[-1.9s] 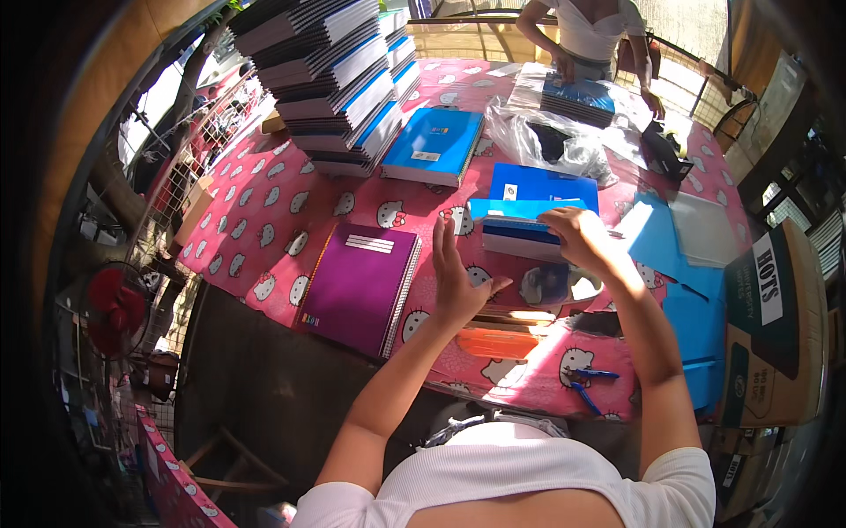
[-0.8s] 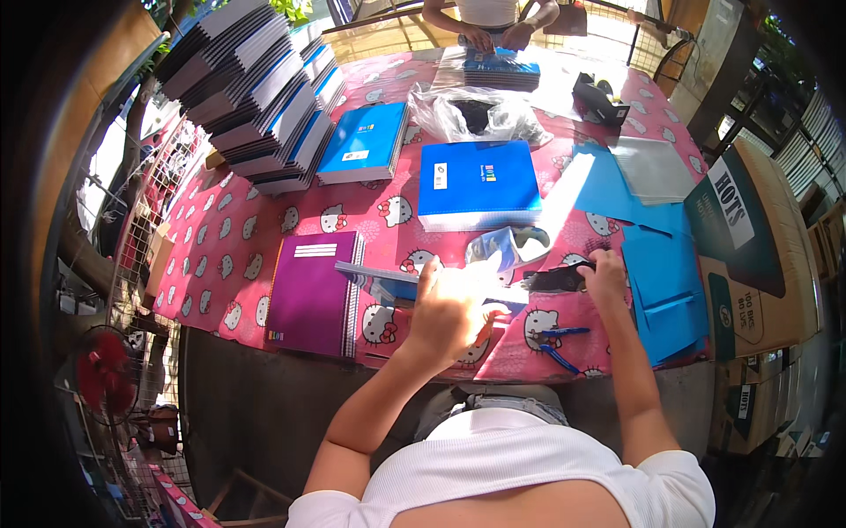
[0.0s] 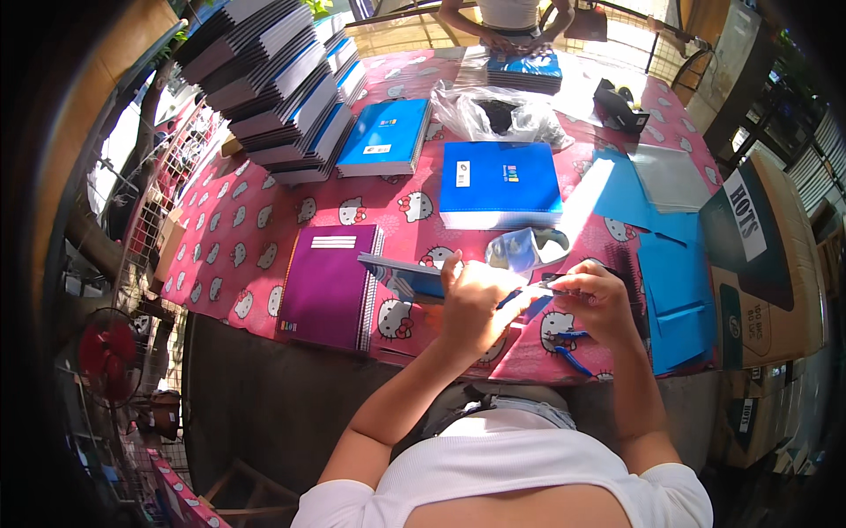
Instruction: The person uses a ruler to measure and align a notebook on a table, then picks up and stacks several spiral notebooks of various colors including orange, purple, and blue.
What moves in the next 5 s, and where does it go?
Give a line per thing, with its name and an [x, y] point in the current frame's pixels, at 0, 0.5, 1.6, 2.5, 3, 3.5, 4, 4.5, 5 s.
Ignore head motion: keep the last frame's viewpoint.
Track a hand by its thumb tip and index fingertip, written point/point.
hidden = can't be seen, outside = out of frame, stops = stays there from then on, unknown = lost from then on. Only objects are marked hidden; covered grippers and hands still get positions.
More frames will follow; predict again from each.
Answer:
light blue notebook: [434, 281] [440, 283] [427, 284] [427, 284] [453, 291] [486, 296] [477, 296] [487, 284] [475, 286]
blue and white slipper: [527, 248] [527, 248] [554, 250] [541, 275] [570, 275] [575, 240] [539, 246] [473, 240] [442, 224]
black spiral coil: [582, 285] [573, 288] [580, 302] [580, 305] [581, 319] [554, 296] [545, 292] [523, 277] [497, 275]
left hand: [529, 298]/[520, 287] [537, 296]/[531, 281] [514, 308]/[506, 288] [512, 313]/[502, 295] [494, 315]/[496, 298] [485, 300]/[474, 283] [462, 293]/[444, 271] [448, 274]/[427, 253] [408, 264]/[394, 247]
right hand: [556, 303]/[555, 285] [570, 284]/[568, 279] [581, 258]/[574, 246] [565, 279]/[562, 260] [566, 287]/[563, 255] [560, 275]/[552, 241] [533, 276]/[523, 231] [498, 255]/[487, 229] [476, 241]/[459, 214]

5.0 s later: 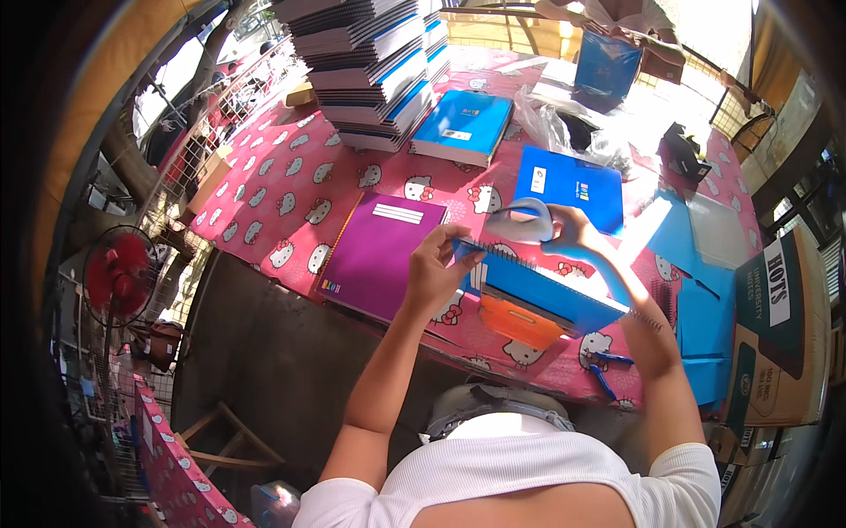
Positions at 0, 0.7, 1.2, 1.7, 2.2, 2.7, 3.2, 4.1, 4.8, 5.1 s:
light blue notebook: [539, 288] [541, 289] [544, 285] [581, 287] [622, 291] [448, 191] [378, 256] [385, 247] stops
dark blue notebook: [571, 187] [571, 187] [571, 187] [571, 187] [571, 187] [571, 187] [571, 187] [577, 187] [566, 182] [586, 231]
blue and white slipper: [520, 222] [527, 233] [586, 266] [570, 271] stops
blue-handled pliers: [603, 368] [603, 368] [603, 368] [604, 353] [608, 320] [604, 356] stops
black spiral coil: [562, 282] [564, 289] [550, 268] [594, 263] [629, 271] hidden hidden hidden hidden hidden
left hand: [480, 252]/[470, 232] [463, 242]/[464, 223] [475, 246]/[477, 232] [532, 241]/[525, 232] [584, 277]/[591, 271] [319, 211]/[321, 218] [306, 269]/[304, 276] [527, 316]/[549, 289] [524, 242]/[499, 195] [514, 230]/[507, 219]
right hand: [543, 246]/[532, 217] [527, 250]/[526, 224] [593, 288]/[608, 264] [593, 370]/[612, 342] [604, 337]/[599, 314] [596, 361]/[613, 344] [529, 215]/[519, 202] [525, 212]/[513, 201] [537, 214]/[518, 185] [631, 291]/[678, 253]

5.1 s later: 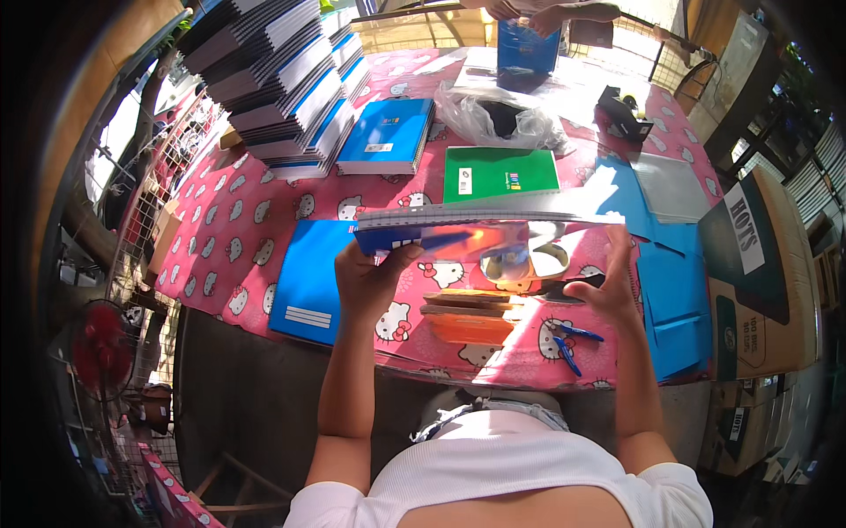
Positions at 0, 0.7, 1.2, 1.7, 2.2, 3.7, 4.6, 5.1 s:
dark blue notebook: [486, 231] [482, 291] [458, 293] [452, 293] [457, 296] [431, 301] [481, 307] [482, 317]
blue and white slipper: [526, 263] [526, 263] [526, 263] [526, 263] [526, 263] [525, 254] [541, 271] [559, 249]
black spiral coil: hidden hidden [620, 283] [598, 327] [586, 301] [581, 313] [596, 298] [565, 311]
left hand: [419, 245]/[409, 236] [408, 287]/[388, 254] [527, 306]/[533, 278] [516, 305]/[526, 294] [523, 307]/[526, 298] [506, 321]/[497, 305] [502, 308]/[496, 284] [486, 307]/[475, 281]
right hand: [568, 274]/[613, 222] [533, 314]/[535, 303] [608, 276]/[615, 271] [570, 335]/[576, 287] [561, 303]/[565, 286] [551, 275]/[552, 249] [569, 285]/[562, 259] [547, 282]/[538, 250]

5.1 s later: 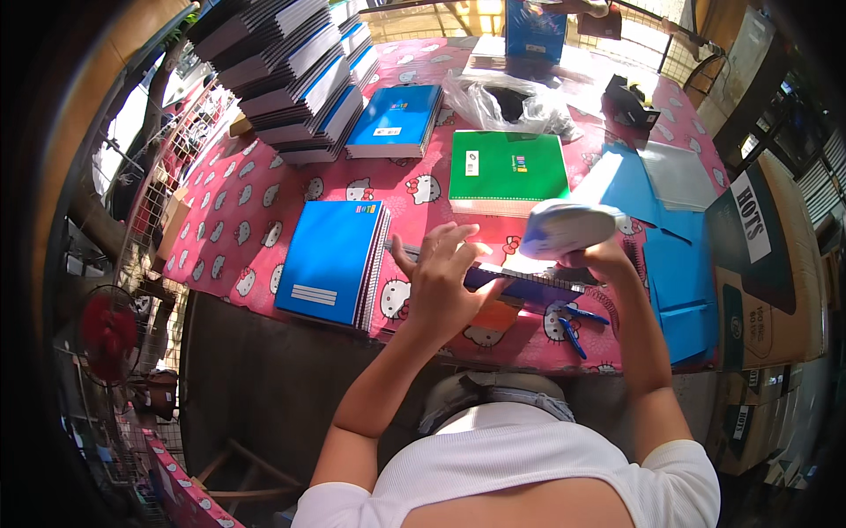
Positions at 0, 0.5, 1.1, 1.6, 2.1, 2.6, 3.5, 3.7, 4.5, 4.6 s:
dark blue notebook: [492, 279] [494, 278] [500, 278] [482, 278] [492, 271] [505, 271] [396, 235] [279, 258] [328, 258] [328, 258]
blue and white slipper: [570, 228] [557, 236] [506, 223] [499, 209] [512, 237] [512, 237] [512, 237] [494, 245] [504, 244] [504, 244]
blue-handled pliers: [574, 325] [574, 325] [574, 325] [574, 325] [574, 325] [571, 344] [556, 335] stops
black spiral coil: [575, 285] [569, 276] [540, 277] [506, 266] [505, 254] [515, 246] [401, 207] [287, 255] [366, 291] [366, 291]
left hand: [496, 278]/[486, 250] [477, 281]/[462, 259] [467, 266]/[443, 247] [430, 259]/[402, 230] [420, 251]/[417, 233] [435, 235]/[429, 227] [284, 233]/[271, 219] [198, 187]/[203, 183] [404, 231]/[403, 205] [476, 287]/[476, 249]
right hand: [557, 260]/[549, 228] [541, 264]/[533, 229] [525, 255]/[517, 222] [498, 243]/[481, 214] [543, 253]/[550, 221] [563, 354]/[574, 324] [553, 340]/[562, 321] [537, 258]/[542, 240] [466, 197]/[449, 189] [468, 192]/[452, 190]

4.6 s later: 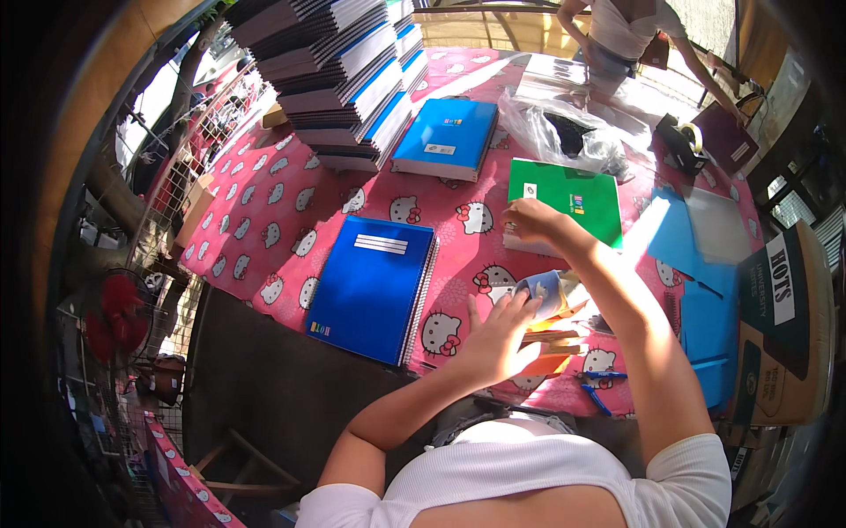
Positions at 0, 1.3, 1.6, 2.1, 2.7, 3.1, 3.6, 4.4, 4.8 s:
green notebook: [567, 203] [586, 320] [530, 328] [547, 338] [524, 332] [523, 335] [510, 333] [510, 324] [537, 336]
blue and white slipper: [551, 293] [551, 293] [551, 293] [551, 293] [551, 293] [551, 293] [551, 293] [628, 314] [638, 316]
black spiral coil: hidden hidden hidden hidden [645, 351] [637, 350] [640, 350] [645, 358] [625, 351]
left hand: [523, 336]/[527, 298] [495, 309]/[486, 294] [476, 330]/[440, 291] [574, 363]/[589, 343] [600, 351]/[607, 340] [604, 352]/[608, 340] [586, 354]/[588, 340] [584, 349]/[593, 325] [557, 343]/[559, 311]
right hand: [517, 228]/[500, 224] [606, 338]/[616, 325] [573, 356]/[590, 328] [632, 325]/[636, 305] [629, 349]/[631, 334] [630, 347]/[626, 341] [623, 351]/[629, 339] [616, 328]/[619, 305] [622, 330]/[617, 300]

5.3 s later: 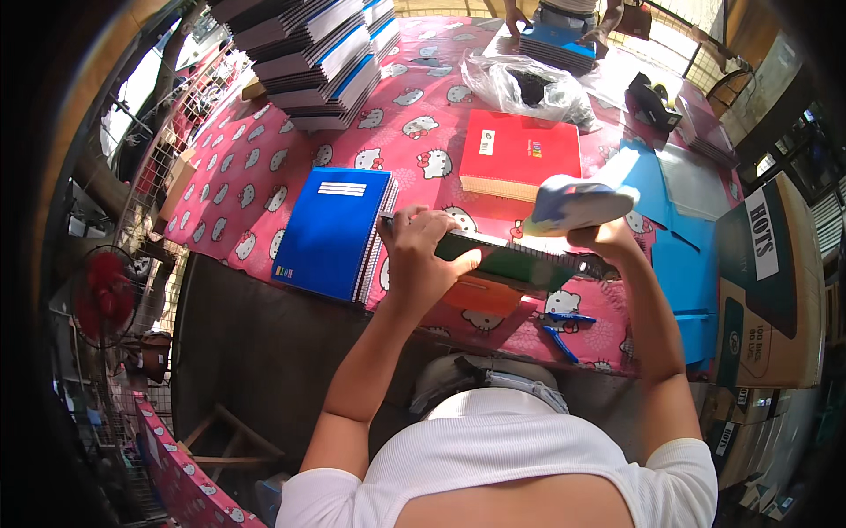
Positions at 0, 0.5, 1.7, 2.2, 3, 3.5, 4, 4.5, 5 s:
green notebook: [492, 260] [495, 258] [476, 254] [490, 247] [586, 244] [328, 191] [333, 234] [327, 231] [324, 226]
blue and white slipper: [580, 206] [512, 211] [481, 209] [517, 220] stops
blue-handled pliers: [560, 330] [560, 330] [560, 330] [561, 330] [556, 305] [553, 333] stops
black spiral coil: [562, 261] [561, 260] [479, 240] [496, 219] [593, 228] [385, 211] [383, 242] [378, 243] [370, 235]
left hand: [471, 261]/[457, 235] [468, 253]/[454, 229] [400, 234]/[395, 217] [419, 209]/[414, 201] [528, 249]/[518, 249] [247, 228]/[249, 235] [265, 262]/[268, 259] [257, 268]/[272, 265] [460, 276]/[453, 247]
right hand: [571, 239]/[563, 205] [540, 235]/[528, 200] [520, 219]/[519, 205] [562, 346]/[577, 320] [564, 308]/[551, 296] [550, 325]/[559, 308] [423, 190]/[400, 157] [401, 196]/[375, 170] [475, 182]/[466, 178]

